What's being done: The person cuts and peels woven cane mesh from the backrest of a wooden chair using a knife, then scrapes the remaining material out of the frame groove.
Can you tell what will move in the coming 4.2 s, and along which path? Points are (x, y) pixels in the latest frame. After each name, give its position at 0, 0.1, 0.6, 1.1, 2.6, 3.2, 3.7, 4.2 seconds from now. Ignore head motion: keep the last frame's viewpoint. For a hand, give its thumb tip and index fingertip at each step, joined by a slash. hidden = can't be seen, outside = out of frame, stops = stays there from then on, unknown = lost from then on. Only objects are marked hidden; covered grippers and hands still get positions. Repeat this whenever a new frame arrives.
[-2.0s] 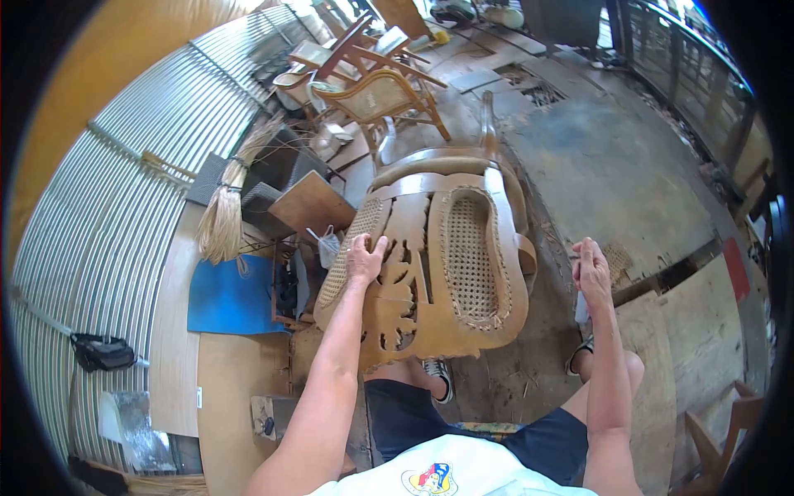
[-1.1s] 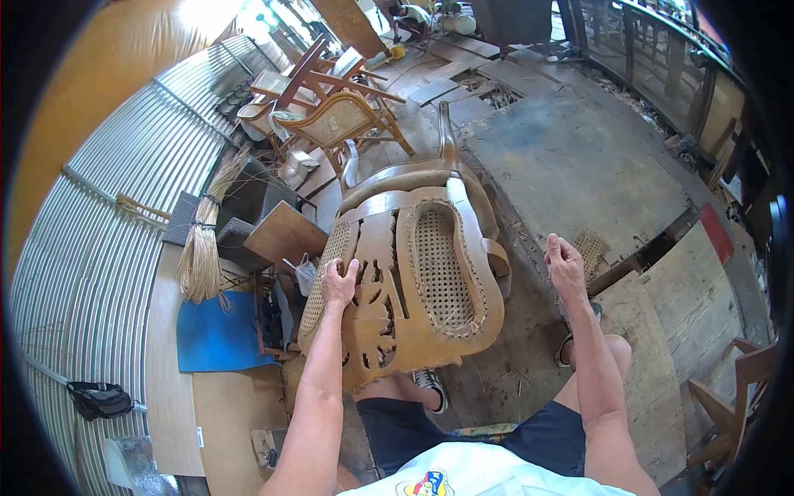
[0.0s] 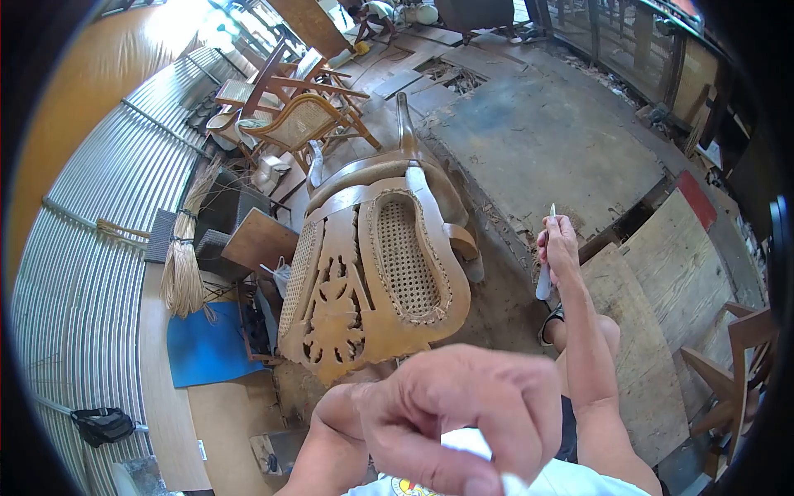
steel knife: (548, 252) (547, 252) (592, 230) (594, 215) (505, 230) stops
left hand: outside (464, 475)/(513, 464) (354, 212)/(332, 197) (315, 261)/(296, 267) (317, 251)/(303, 256) (316, 258)/(301, 263) stops
right hand: (551, 216)/(544, 222) (549, 215)/(543, 221) (613, 208)/(606, 206) (601, 198)/(592, 197) (510, 233)/(515, 236) stops

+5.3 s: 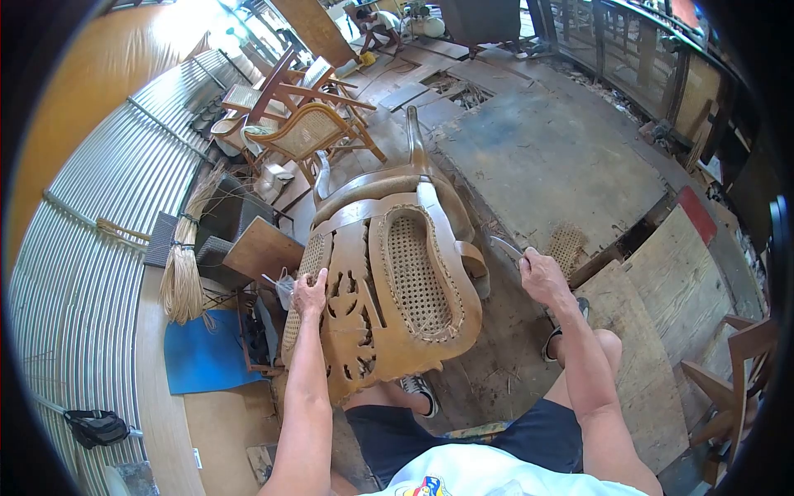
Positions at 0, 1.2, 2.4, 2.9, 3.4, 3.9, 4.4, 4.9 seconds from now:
left hand: (324, 271)/(309, 276) outside/(654, 494) outside outside outside outside outside outside

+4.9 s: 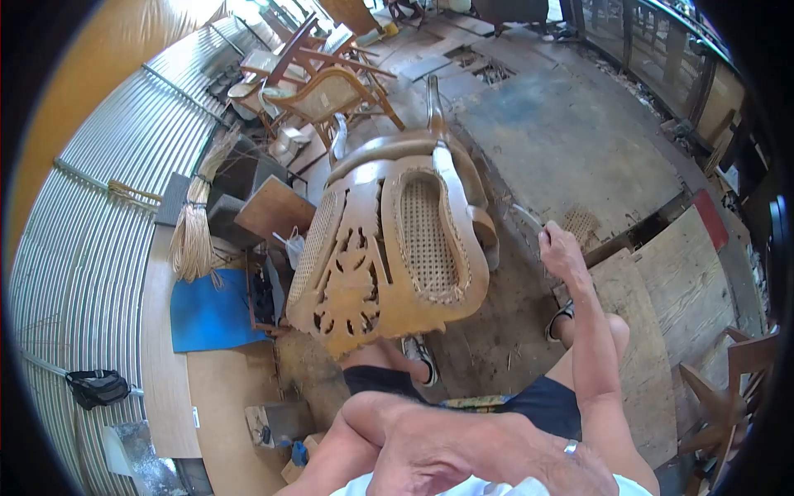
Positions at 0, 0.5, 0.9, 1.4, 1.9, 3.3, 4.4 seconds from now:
steel knife: (538, 224) (540, 228) (525, 235) (448, 192) (442, 211) (443, 215) (455, 281)
left hand: outside (382, 221)/(374, 206) (380, 228)/(366, 202) (378, 231)/(375, 204) stops
right hand: (543, 232)/(548, 234) (546, 234)/(549, 235) (531, 240)/(531, 238) (450, 195)/(445, 192) (449, 214)/(447, 215) (452, 218)/(453, 218) (468, 278)/(467, 275)

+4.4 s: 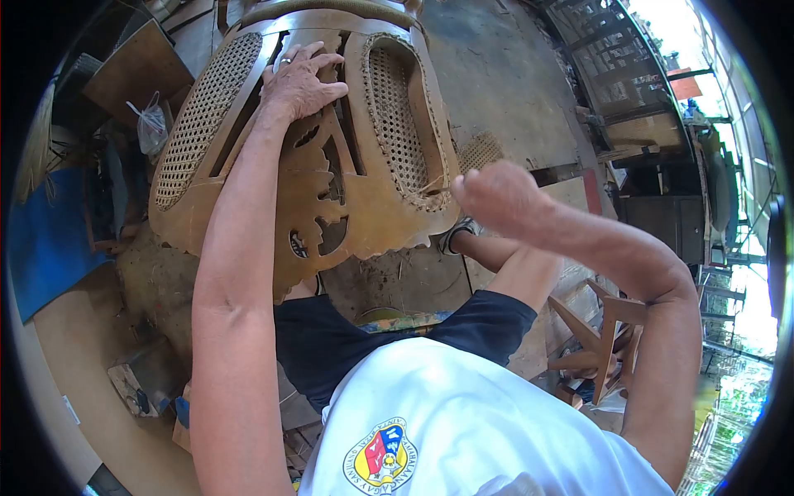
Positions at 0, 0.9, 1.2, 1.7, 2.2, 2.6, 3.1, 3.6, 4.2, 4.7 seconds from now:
steel knife: (457, 188) (452, 188) (449, 141) (444, 74) (453, 110) (455, 127) (461, 129) (483, 142) (496, 137) (557, 161)
right hand: (479, 189)/(476, 185) (478, 200)/(475, 192) (475, 146)/(466, 146) (471, 81)/(447, 76) (480, 120)/(448, 109) (481, 129)/(452, 123) (483, 135)/(457, 131) (497, 150)/(485, 147) (503, 148)/(500, 153) (559, 152)/(552, 148)

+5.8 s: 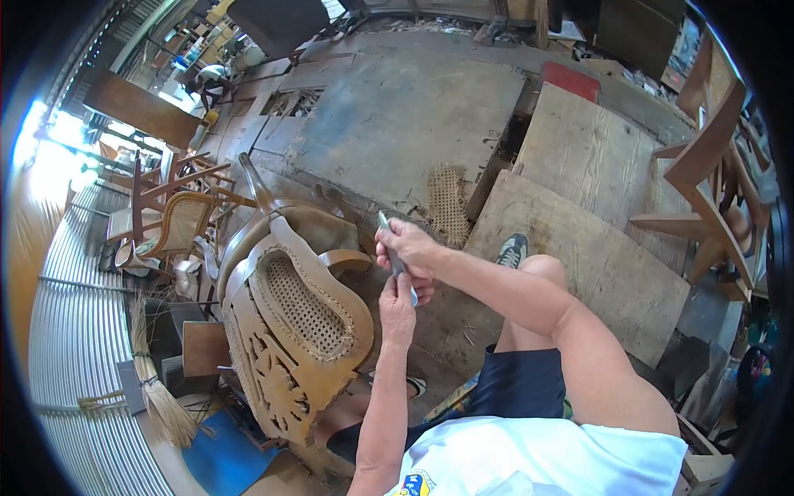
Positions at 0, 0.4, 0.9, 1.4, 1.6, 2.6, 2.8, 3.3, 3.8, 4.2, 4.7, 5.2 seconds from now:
steel knife: (397, 259) (389, 289) (356, 238) (382, 196) (403, 171) (399, 179) (384, 195) (410, 192) (400, 182) (405, 174) (410, 183) (394, 225)
left hand: (403, 271)/(416, 271) (393, 294)/(402, 290) (347, 233)/(355, 224) (293, 203)/(313, 199) (415, 394)/(465, 390) (382, 483)/(420, 445) (296, 440)/(315, 399) (248, 353)/(228, 357) (250, 339)/(235, 347) stops
right hand: (378, 232)/(377, 238) (419, 174)/(419, 182) (368, 258)/(368, 277) (386, 223)/(379, 224) (396, 191)/(391, 195) (397, 182)/(392, 186) (378, 188)/(380, 204) (402, 174)/(396, 185) (393, 175)/(390, 180) (399, 167)/(396, 170) (403, 173)/(397, 180) (384, 218)/(384, 215)

